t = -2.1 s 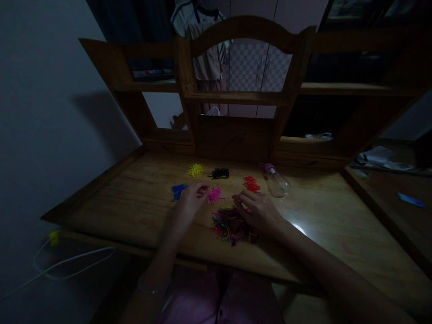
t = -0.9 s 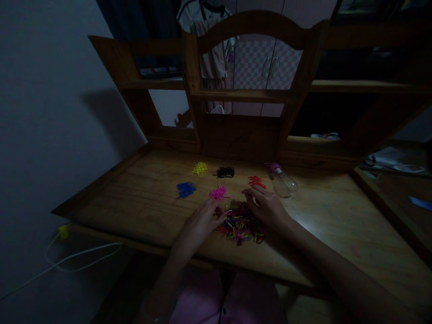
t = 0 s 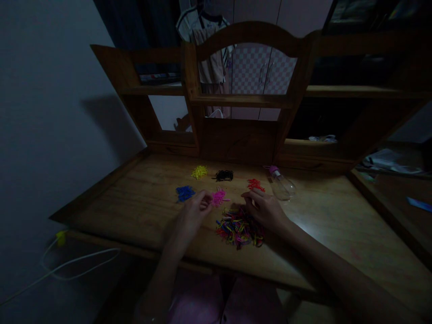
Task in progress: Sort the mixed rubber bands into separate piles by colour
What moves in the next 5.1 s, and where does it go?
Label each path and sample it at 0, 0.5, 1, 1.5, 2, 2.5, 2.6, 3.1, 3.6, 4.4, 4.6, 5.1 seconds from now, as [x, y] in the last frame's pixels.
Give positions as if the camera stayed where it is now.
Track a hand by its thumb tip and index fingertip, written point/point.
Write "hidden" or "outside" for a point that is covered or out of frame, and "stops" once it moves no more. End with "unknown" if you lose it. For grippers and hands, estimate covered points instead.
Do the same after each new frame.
left hand: [213, 204]/[214, 202] [226, 217]/[226, 217] [222, 207]/[223, 210] [214, 201]/[214, 199] [217, 228]/[219, 223] [218, 227]/[217, 229] [217, 227]/[217, 229] [220, 230]/[223, 229] [225, 229]/[225, 232] [215, 216]/[221, 212] [213, 216]/[219, 213] [216, 224]/[219, 224]
right hand: [248, 200]/[243, 198] [248, 200]/[243, 198] [250, 199]/[244, 197] [251, 199]/[245, 196] [258, 192]/[253, 191] [256, 193]/[252, 194] stops

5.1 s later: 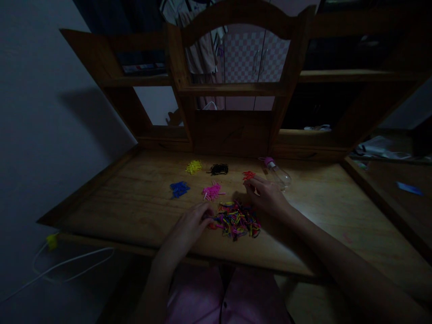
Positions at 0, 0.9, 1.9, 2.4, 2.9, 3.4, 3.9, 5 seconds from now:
pink rubber band: hidden hidden hidden [245, 191] [241, 195] [238, 198] [236, 201] [232, 207]
blue rubber band: [214, 219] [177, 187] hidden hidden hidden hidden hidden hidden
left hand: [211, 218]/[214, 218] [177, 191]/[179, 184] [217, 217]/[219, 222] [215, 214]/[218, 216] [215, 214]/[218, 218] [215, 214]/[218, 217] [229, 209]/[229, 209] [228, 210]/[231, 207]
right hand: [249, 187]/[246, 189] [250, 187]/[246, 187] [239, 203]/[239, 201] [240, 196]/[241, 199] [242, 192]/[240, 196] [241, 198]/[236, 196] [239, 201]/[237, 199] [237, 204]/[235, 203]

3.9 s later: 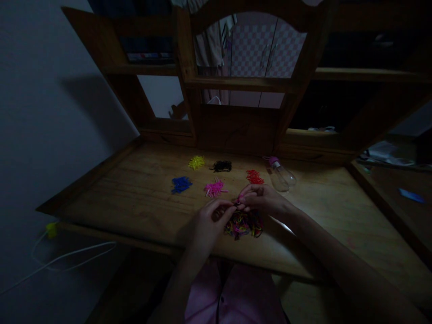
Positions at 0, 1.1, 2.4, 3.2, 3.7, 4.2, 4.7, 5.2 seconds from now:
black rubber band: [236, 204] [233, 206] [221, 164] hidden hidden hidden hidden hidden
left hand: [233, 208]/[233, 208] [231, 208]/[235, 206] [220, 165]/[222, 164] [182, 206]/[187, 210] [184, 207]/[190, 211] [185, 208]/[192, 211] [215, 204]/[225, 192] [219, 206]/[227, 197]

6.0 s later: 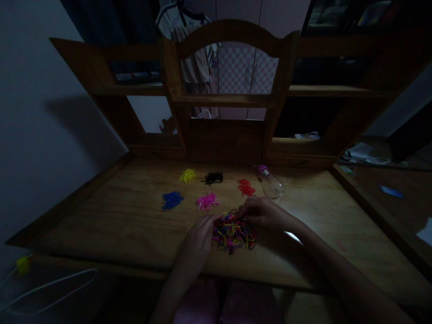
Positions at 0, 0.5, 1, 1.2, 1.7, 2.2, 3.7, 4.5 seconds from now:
pink rubber band: hidden hidden hidden hidden hidden [244, 212] [247, 215] [252, 202]
left hand: [212, 226]/[224, 217] [210, 223]/[221, 218] [209, 223]/[221, 219] [209, 225]/[221, 220] [210, 224]/[223, 221] [212, 225]/[224, 221] [212, 222]/[222, 220] [232, 219]/[234, 219]
right hand: [247, 219]/[240, 217] [244, 215]/[245, 214] [246, 208]/[241, 205] [246, 211]/[241, 212] [245, 219]/[242, 220] [246, 214]/[245, 211] [249, 210]/[244, 208] [251, 201]/[249, 199]

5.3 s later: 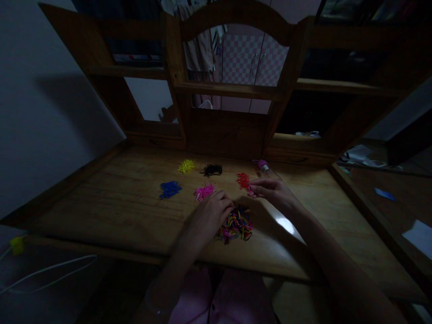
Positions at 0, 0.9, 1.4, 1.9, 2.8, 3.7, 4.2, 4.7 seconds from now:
pink rubber band: [251, 193] [243, 200] [241, 205] [244, 207] hidden hidden hidden hidden
left hand: [234, 208]/[235, 209] [237, 201]/[244, 195] [232, 200]/[242, 197] [243, 208]/[248, 198] [202, 191]/[206, 180] [210, 212]/[212, 212] [216, 204]/[223, 202] [219, 206]/[223, 207]
right hand: [254, 188]/[249, 186] [248, 198]/[245, 195] [245, 203]/[242, 201] [262, 177]/[256, 186] [267, 173]/[258, 186] [251, 186]/[249, 192] stops

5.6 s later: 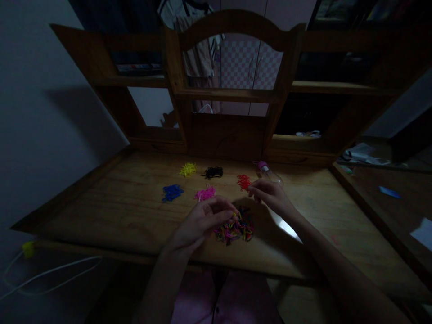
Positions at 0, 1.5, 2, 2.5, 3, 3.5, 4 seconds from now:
yellow rubber band: [236, 215] [222, 209] [187, 164] hidden hidden hidden hidden
left hand: [234, 213]/[234, 210] [221, 204]/[220, 202] [189, 163]/[188, 161] [194, 177]/[199, 173] [206, 228]/[214, 222] [213, 227]/[221, 221] [217, 227]/[223, 223]
right hand: [250, 188]/[249, 193] [251, 188]/[250, 193] [252, 187]/[251, 192] [252, 189]/[250, 192] [246, 224]/[237, 212] [241, 219]/[236, 213] [244, 217]/[237, 215]

